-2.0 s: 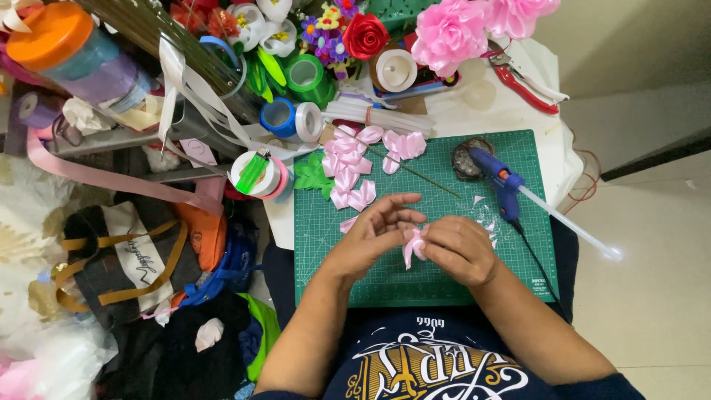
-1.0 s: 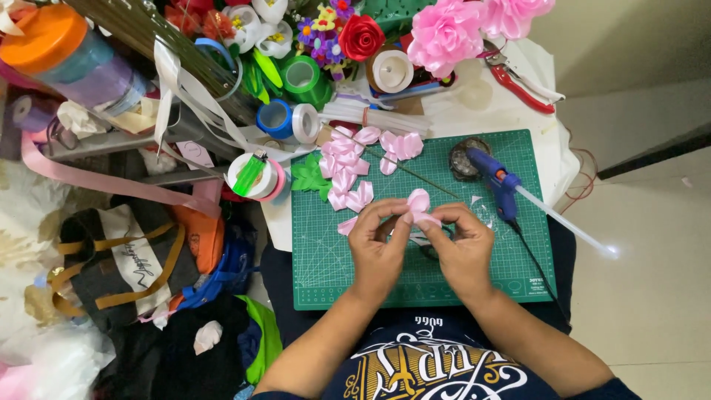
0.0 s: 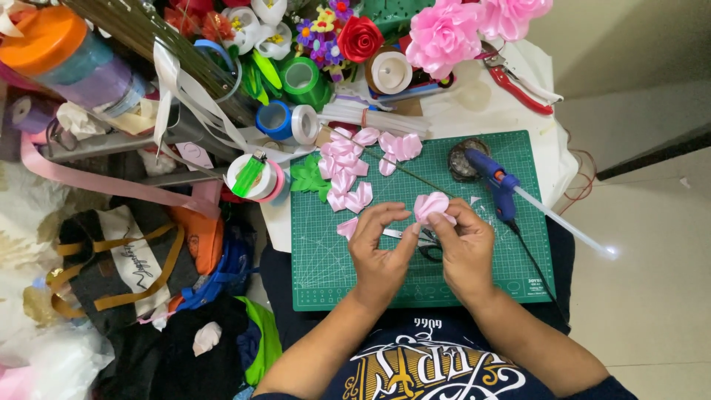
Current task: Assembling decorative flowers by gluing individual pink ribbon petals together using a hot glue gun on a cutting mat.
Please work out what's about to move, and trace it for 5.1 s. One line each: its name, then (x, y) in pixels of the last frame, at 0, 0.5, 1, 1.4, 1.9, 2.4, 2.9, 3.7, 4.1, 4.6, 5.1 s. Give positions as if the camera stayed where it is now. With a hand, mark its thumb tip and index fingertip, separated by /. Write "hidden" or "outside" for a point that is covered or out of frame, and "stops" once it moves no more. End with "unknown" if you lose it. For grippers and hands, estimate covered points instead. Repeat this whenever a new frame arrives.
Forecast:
small pink ribbon flower: (431, 208) (434, 210) (434, 211) (421, 209) (409, 211) (379, 232) (356, 232) stops
pink ribbon petal piece: (362, 192) (362, 192) (362, 192) (362, 192) (362, 192) (362, 192) (362, 192) (362, 192) (362, 192) (364, 197) (381, 197)
left hand: (416, 222)/(408, 213) (422, 223)/(417, 214) (416, 222)/(415, 214) (410, 212)/(411, 201) (393, 210)/(398, 201) (305, 210)/(310, 208) (293, 218)/(308, 237) (373, 263)/(349, 207) (368, 238)/(355, 201) (375, 262)/(348, 204) (359, 210)/(332, 187)
right hand: (425, 213)/(424, 221) (423, 218)/(427, 224) (420, 219)/(423, 226) (411, 222)/(418, 219) (401, 233)/(413, 219) (384, 242)/(386, 243) (377, 245)/(373, 241) (371, 210)/(367, 204) (376, 223)/(369, 212) (377, 199)/(366, 188) (385, 200)/(390, 193)

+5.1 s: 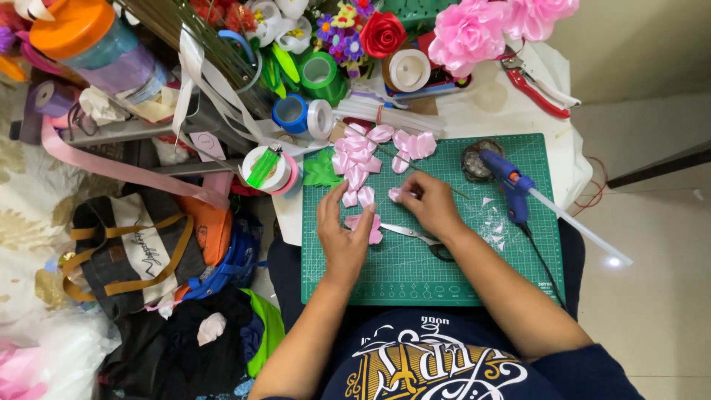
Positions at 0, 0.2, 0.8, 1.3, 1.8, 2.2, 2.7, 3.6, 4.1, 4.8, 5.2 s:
blue hot glue gun: (511, 181) (511, 181) (511, 184) (496, 230) (465, 243) (464, 244) (466, 242) (517, 178) stops
pink ribbon petal piece: (396, 194) (408, 202) (411, 210) (397, 201) (392, 201) (392, 201) (393, 202) (361, 193) (331, 194) stops
pink ribbon petal: (366, 197) (366, 197) (366, 197) (366, 197) (366, 197) (366, 197) (366, 197) (366, 197) (366, 197) (365, 197) (382, 183)
left hand: (373, 207)/(348, 183) (412, 215)/(392, 193) (409, 210)/(407, 206) (398, 205)/(394, 197) (397, 204)/(390, 195) (397, 203)/(391, 195) (397, 205)/(391, 196) (363, 195)/(359, 189) (334, 195)/(331, 192) (340, 193)/(337, 192) (340, 193)/(338, 189)
right hand: (398, 198)/(403, 192) (415, 206)/(420, 188) (493, 201)/(522, 184) (479, 239)/(477, 251) (458, 252)/(460, 248) (457, 252)/(459, 250) (458, 250)/(462, 251) (499, 194)/(514, 195) (422, 224)/(420, 214) (371, 197)/(374, 186) (384, 186)/(387, 180)

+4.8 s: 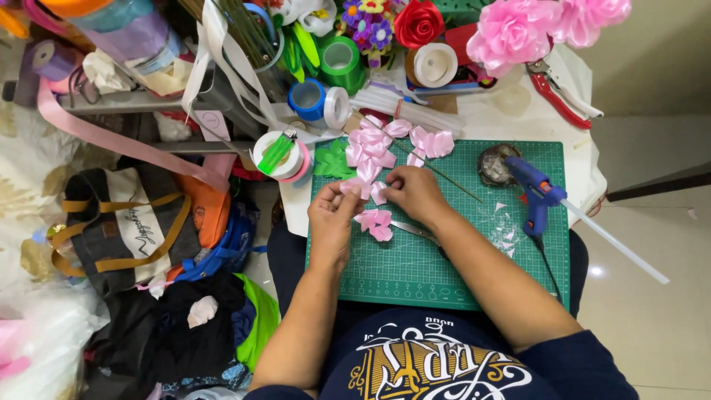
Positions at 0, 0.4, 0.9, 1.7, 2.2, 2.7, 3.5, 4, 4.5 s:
blue hot glue gun: (538, 189) (538, 189) (538, 189) (538, 189) (538, 189) (538, 189) (538, 192) (515, 236) (483, 247)
pink ribbon petal piece: (353, 188) (357, 186) (399, 195) (413, 199) (414, 198) (415, 204) (399, 193) stops
pink ribbon petal: (379, 192) (398, 180) (430, 200) (438, 197) (429, 194) (429, 200) hidden hidden hidden
left hand: (357, 188)/(354, 186) (359, 188)/(356, 183) (402, 196)/(400, 188) (419, 202)/(416, 185) (419, 210)/(404, 173) (419, 217)/(407, 174) (406, 198)/(400, 176) (405, 199)/(402, 190) (413, 202)/(400, 174)
right hand: (384, 193)/(387, 182) (399, 183)/(402, 177) (428, 210)/(447, 184) (434, 203)/(457, 180) (425, 215)/(445, 184) (430, 217)/(446, 192) (511, 216)/(542, 203) (497, 249)/(503, 229) (472, 261)/(472, 246)

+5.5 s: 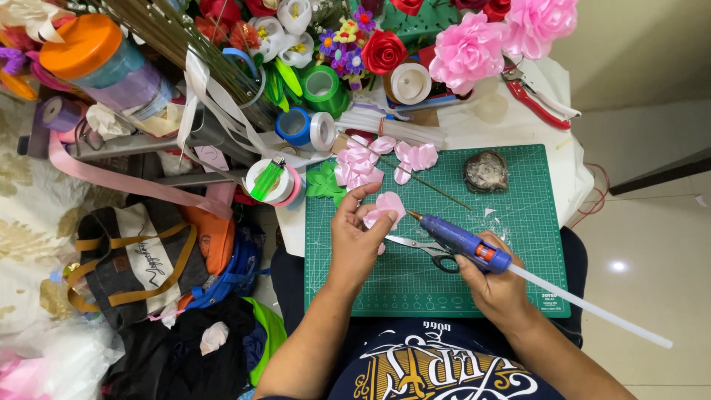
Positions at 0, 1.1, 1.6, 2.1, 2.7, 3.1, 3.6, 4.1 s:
blue hot glue gun: (465, 244) (511, 191) stops
pink ribbon petal piece: (387, 209) (323, 203) (333, 228) (373, 213) (387, 211) (394, 213) (401, 216) (402, 218)
pink ribbon petal: hidden (371, 174) (375, 175) (419, 205) (431, 207) (418, 210) (420, 210) (415, 213)
left hand: (398, 217)/(380, 185) (331, 207)/(310, 182) (343, 234)/(325, 206) (381, 218)/(366, 190) (396, 215)/(379, 183) (400, 220)/(385, 187) (404, 223)/(405, 210) (407, 231)/(403, 206)
right hand: (460, 251)/(465, 255) (442, 252)/(436, 242) (379, 186)/(382, 169) (412, 214)/(418, 203) (430, 220)/(434, 209) (418, 224)/(424, 217) (418, 222)/(426, 216) (413, 225)/(420, 217)

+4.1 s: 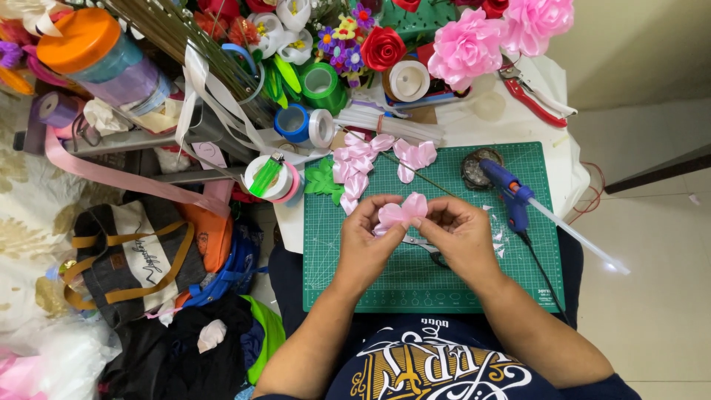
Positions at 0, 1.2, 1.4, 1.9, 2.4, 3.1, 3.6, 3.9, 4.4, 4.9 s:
blue hot glue gun: (510, 188) (510, 188) (510, 188) (517, 187) (465, 239) (466, 237) (488, 209) (511, 183) stops
pink ribbon petal piece: (401, 213) (395, 222) (389, 217) (393, 219) (391, 217) (394, 217) (394, 220) (376, 216) (326, 208) (321, 224)
left hand: (406, 226)/(402, 201) (401, 221)/(392, 189) (393, 212)/(390, 199) (395, 212)/(392, 204) (396, 210)/(392, 200) (399, 213)/(396, 201) (399, 214)/(394, 203) (379, 211)/(375, 196) (327, 202)/(319, 186) (323, 219)/(317, 204)
right hand: (412, 220)/(419, 213) (449, 226)/(454, 219) (506, 225)/(530, 243) (505, 198)/(513, 203) (462, 253)/(465, 250) (462, 246)/(468, 253) (478, 228)/(487, 226) (501, 190)/(511, 195) (447, 234)/(443, 226) (354, 193)/(361, 175)

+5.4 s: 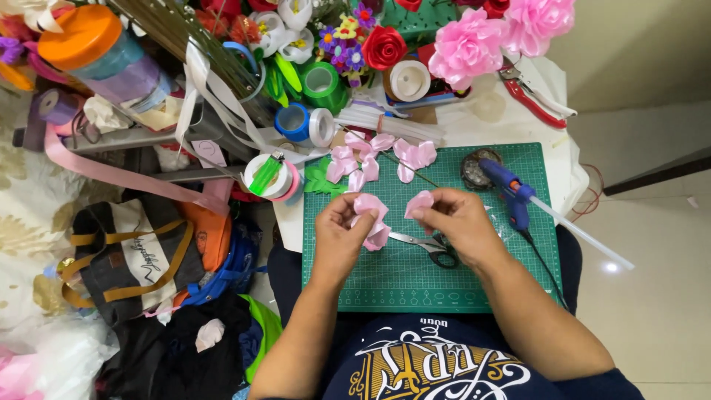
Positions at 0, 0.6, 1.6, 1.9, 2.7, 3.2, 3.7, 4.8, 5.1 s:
blue hot glue gun: (510, 188) (510, 188) (510, 188) (510, 188) (510, 188) (524, 199) (462, 236) (467, 232) (467, 238)
pink ribbon petal piece: (371, 217) (390, 220) (388, 220) (391, 224) (380, 211) (381, 213) (389, 211) stops
left hand: (375, 212)/(370, 198) (395, 219)/(393, 207) (394, 225)/(379, 196) (400, 231)/(387, 200) (383, 210)/(379, 198) (387, 212)/(381, 201) (395, 211)/(386, 195) (410, 215)/(408, 203) (399, 215)/(397, 205)
right hand: (411, 213)/(416, 205) (404, 222)/(413, 210) (402, 219)/(404, 220) (409, 222)/(411, 228) (503, 226)/(539, 214) (505, 212)/(504, 225) (460, 251)/(463, 244) (466, 247)/(471, 250) (465, 253)/(471, 254)

